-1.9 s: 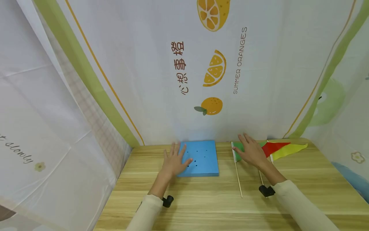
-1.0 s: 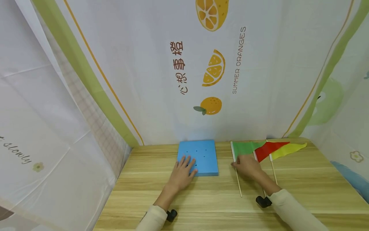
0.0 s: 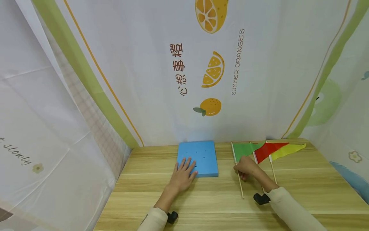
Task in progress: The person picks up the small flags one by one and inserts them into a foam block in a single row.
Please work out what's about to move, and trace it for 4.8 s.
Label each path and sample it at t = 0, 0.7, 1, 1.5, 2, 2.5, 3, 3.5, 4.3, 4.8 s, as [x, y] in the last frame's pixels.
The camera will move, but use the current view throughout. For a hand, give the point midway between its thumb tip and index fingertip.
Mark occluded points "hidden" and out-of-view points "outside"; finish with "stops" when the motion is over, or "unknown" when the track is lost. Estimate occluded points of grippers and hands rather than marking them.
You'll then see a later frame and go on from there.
small green flag on a stick: [237, 158] [236, 159] [235, 156] [233, 152] [232, 148] [231, 143] [229, 136] [226, 132] [219, 127] [213, 126]
right hand: [236, 172] [235, 170] [232, 166] [231, 163] [230, 158] [229, 155] [226, 149] [223, 145] [215, 139] [209, 137]

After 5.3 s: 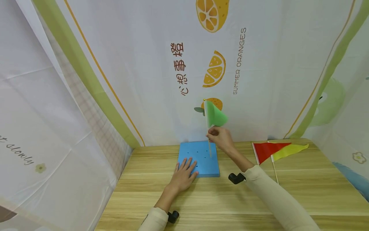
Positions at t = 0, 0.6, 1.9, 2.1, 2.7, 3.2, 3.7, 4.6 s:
small green flag on a stick: [209, 126] [201, 125] [190, 125] [187, 125] [186, 126] [185, 127] [185, 129] [186, 131]
right hand: [204, 136] [196, 135] [184, 134] [183, 134] [181, 135] [181, 136] [181, 138] [184, 138]

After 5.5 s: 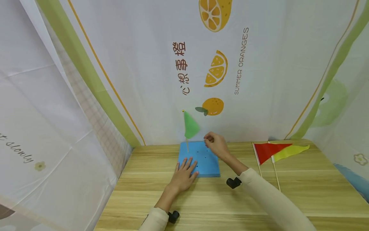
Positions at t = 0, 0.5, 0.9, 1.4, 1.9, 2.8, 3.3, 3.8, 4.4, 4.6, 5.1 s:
right hand: [201, 140] [212, 142] [223, 143] [237, 145] [246, 149] [258, 163] [258, 171] [261, 172] [259, 173] [259, 172] [255, 170]

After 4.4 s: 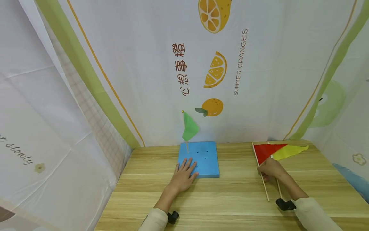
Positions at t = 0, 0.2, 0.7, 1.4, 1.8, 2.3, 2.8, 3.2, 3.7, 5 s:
small red flag on a stick: [258, 161] [259, 161] [258, 159] [256, 153] [255, 148] [253, 143] [250, 139] [245, 137] [242, 132] [228, 127]
right hand: [259, 174] [258, 173] [255, 170] [252, 163] [252, 159] [251, 155] [247, 150] [242, 147] [238, 144] [222, 138]

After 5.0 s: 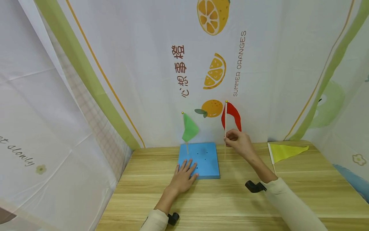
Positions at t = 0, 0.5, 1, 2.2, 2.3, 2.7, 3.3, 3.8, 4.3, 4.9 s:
small red flag on a stick: [225, 128] [221, 128] [216, 127] [204, 126] [204, 126] [201, 126] [198, 127] [196, 129] stops
right hand: [222, 139] [218, 138] [212, 137] [200, 135] [200, 135] [198, 135] [195, 136] [192, 137] stops

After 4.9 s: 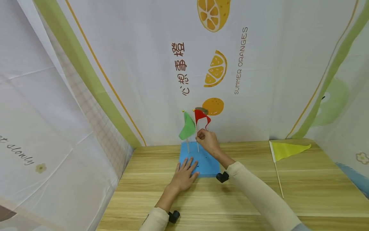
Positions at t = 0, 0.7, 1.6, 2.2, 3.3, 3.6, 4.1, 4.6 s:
right hand: [194, 138] [197, 141] [211, 150] [225, 151] [255, 154] [263, 158] [272, 164] [273, 172]

